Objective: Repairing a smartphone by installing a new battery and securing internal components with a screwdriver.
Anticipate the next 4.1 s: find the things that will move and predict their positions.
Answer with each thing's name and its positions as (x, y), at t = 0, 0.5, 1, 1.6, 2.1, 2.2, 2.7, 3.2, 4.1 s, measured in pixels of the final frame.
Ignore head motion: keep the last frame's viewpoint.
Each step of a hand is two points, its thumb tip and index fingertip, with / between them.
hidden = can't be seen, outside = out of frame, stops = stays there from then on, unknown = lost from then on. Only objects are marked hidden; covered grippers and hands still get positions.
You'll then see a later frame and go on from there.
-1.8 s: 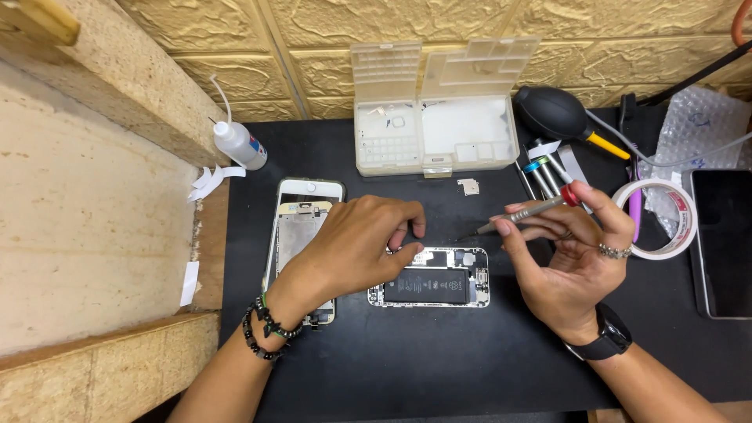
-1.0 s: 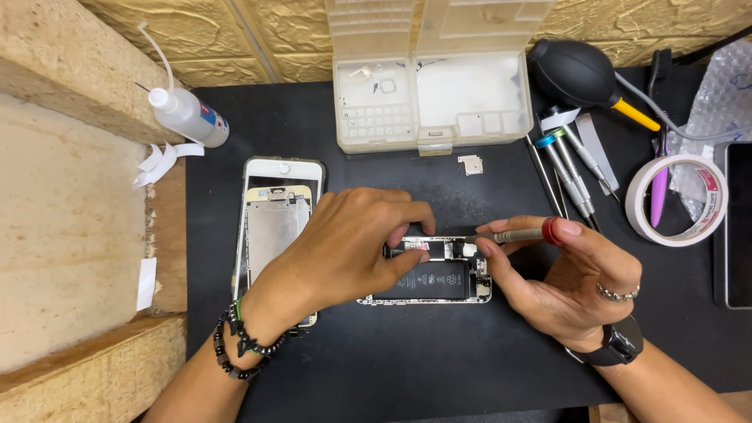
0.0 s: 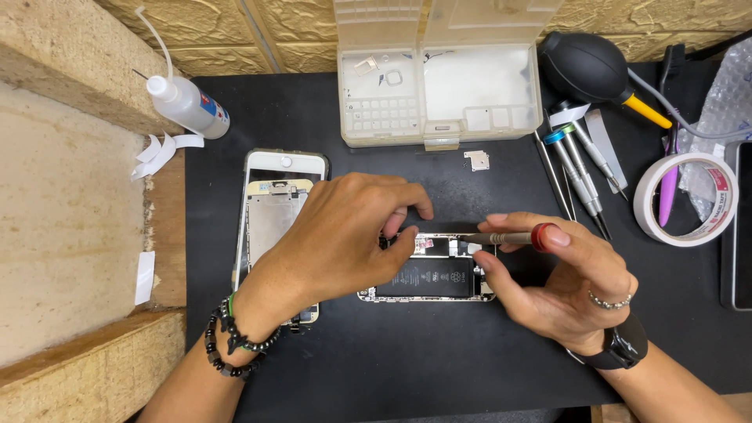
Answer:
red-capped precision screwdriver: (508, 239) (496, 245) (494, 245) (494, 237) (498, 234) (498, 234) (498, 234) (510, 223) (471, 228)
left hand: (403, 227)/(421, 228) (406, 234)/(434, 238) (399, 228)/(425, 232) (394, 238)/(436, 244) (394, 237)/(436, 248) (394, 238)/(437, 248) (400, 245)/(434, 249) (407, 309)/(410, 240) (401, 312)/(399, 237)
right hand: (482, 251)/(553, 241) (486, 247)/(536, 249) (474, 249)/(531, 244) (469, 249)/(535, 236) (478, 241)/(539, 231) (473, 242)/(536, 227) (475, 240)/(535, 229) (478, 230)/(566, 213) (445, 237)/(522, 215)

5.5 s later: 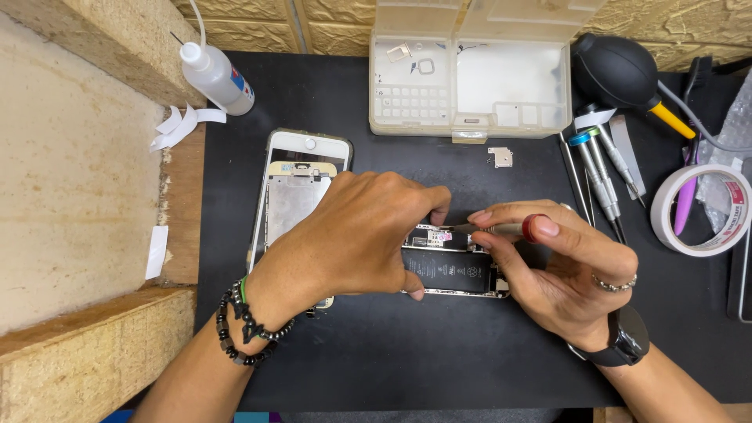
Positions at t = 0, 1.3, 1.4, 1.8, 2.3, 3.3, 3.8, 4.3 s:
opened phone chassis with battery: (438, 260) (464, 273) (466, 276) (473, 282) (472, 279) (465, 265) (476, 273) (467, 267)
red-capped precision screwdriver: (499, 228) (587, 181) (588, 180) (585, 182) (586, 181) (657, 178) (566, 236) (623, 173)
left hand: (419, 303)/(426, 225) (414, 306)/(402, 248) (412, 301)/(403, 254) (403, 283)/(405, 260) (407, 286)/(407, 254) (427, 278)/(437, 233) (446, 275)/(452, 245) (440, 269)/(439, 236)
right hand: (477, 237)/(544, 224) (590, 173)/(696, 154) (588, 172)/(694, 154) (587, 174)/(688, 157) (586, 175)/(688, 157) (669, 179)/(687, 104) (571, 238)/(572, 183) (633, 165)/(672, 102)

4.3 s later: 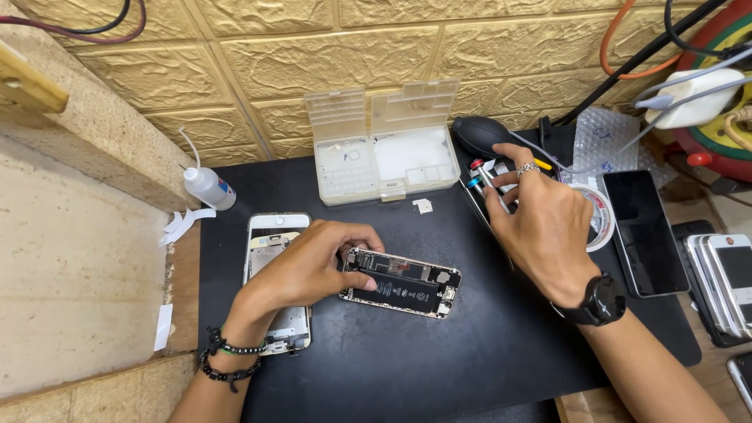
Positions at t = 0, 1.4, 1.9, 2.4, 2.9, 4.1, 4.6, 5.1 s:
opened phone chassis with battery: (401, 283) (393, 289) stops
small metal SIM tray: (333, 148) (333, 148) (333, 148) (333, 148) (333, 148) hidden hidden (358, 170)
left hand: (382, 288)/(376, 264) (365, 299)/(364, 262) (362, 300)/(360, 262) (361, 300)/(358, 262) (361, 300)/(358, 263) (361, 300)/(360, 264) (363, 302)/(359, 264) (369, 301)/(361, 269)
right hand: (494, 191)/(500, 149) (351, 153)/(350, 147) (336, 153)/(338, 148) (342, 153)/(336, 145) (333, 156)/(326, 148) (337, 150)/(343, 147) (327, 155)/(334, 151) (357, 172)/(360, 165)

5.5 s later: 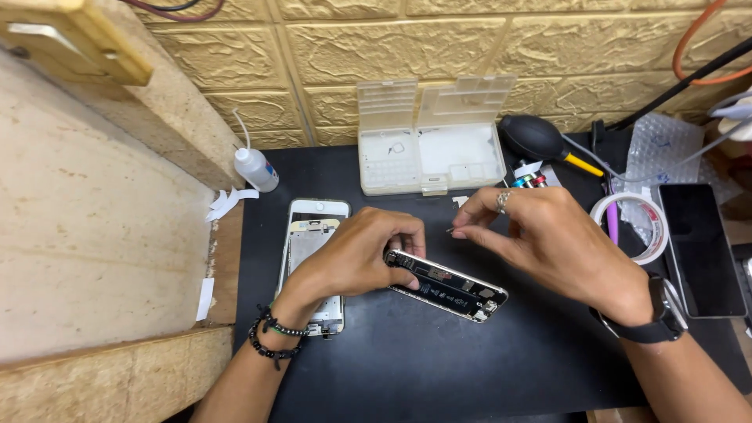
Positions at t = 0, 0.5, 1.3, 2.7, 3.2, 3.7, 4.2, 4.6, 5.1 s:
opened phone chassis with battery: (445, 286) (447, 276) stops
small metal SIM tray: (451, 230) (456, 250) (447, 252) hidden hidden hidden hidden hidden hidden
right hand: (456, 240)/(457, 228) (456, 248)/(455, 237) (448, 253)/(449, 242) (447, 279)/(446, 255) (452, 276)/(449, 261) (452, 279)/(450, 257) (452, 278)/(449, 260) (452, 278)/(445, 235) (450, 275)/(451, 256)

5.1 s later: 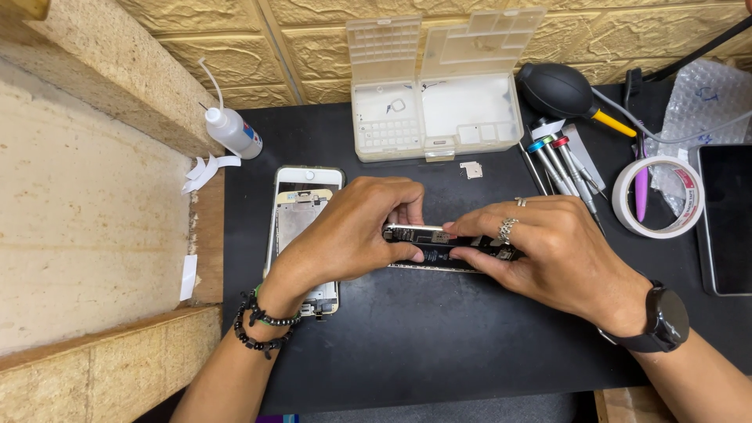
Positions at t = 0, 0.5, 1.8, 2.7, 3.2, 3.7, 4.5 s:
opened phone chassis with battery: (450, 249) (451, 248) (450, 239) (455, 216) (453, 216) (451, 218) (452, 226)
left hand: (424, 260)/(406, 234) (425, 260)/(406, 232) (437, 245)/(420, 221) (425, 234)/(444, 202) (422, 247)/(441, 203) (429, 247)/(443, 203) (432, 254)/(445, 208)
right hand: (450, 253)/(453, 232) (452, 254)/(453, 229) (487, 269)/(466, 205) (488, 238)/(478, 181) (489, 247)/(473, 186) (488, 248)/(471, 187) (493, 208)/(479, 210)

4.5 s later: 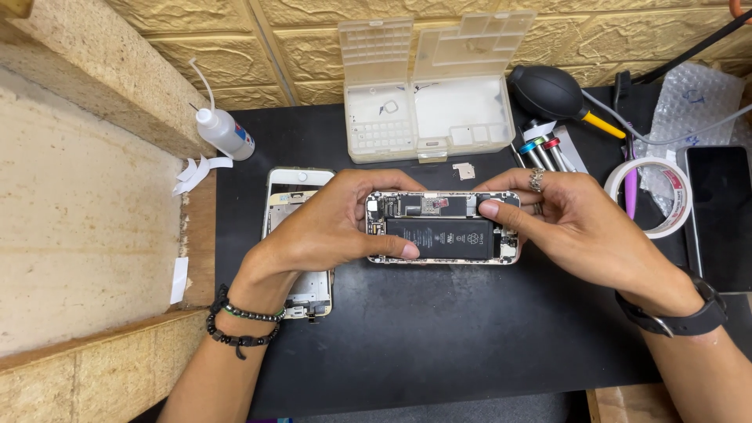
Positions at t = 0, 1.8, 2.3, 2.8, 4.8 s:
opened phone chassis with battery: (443, 227) (424, 247) (425, 248) stops
left hand: (424, 254)/(436, 209) (416, 256)/(429, 225) (395, 274)/(419, 216) (400, 278)/(426, 212) outside

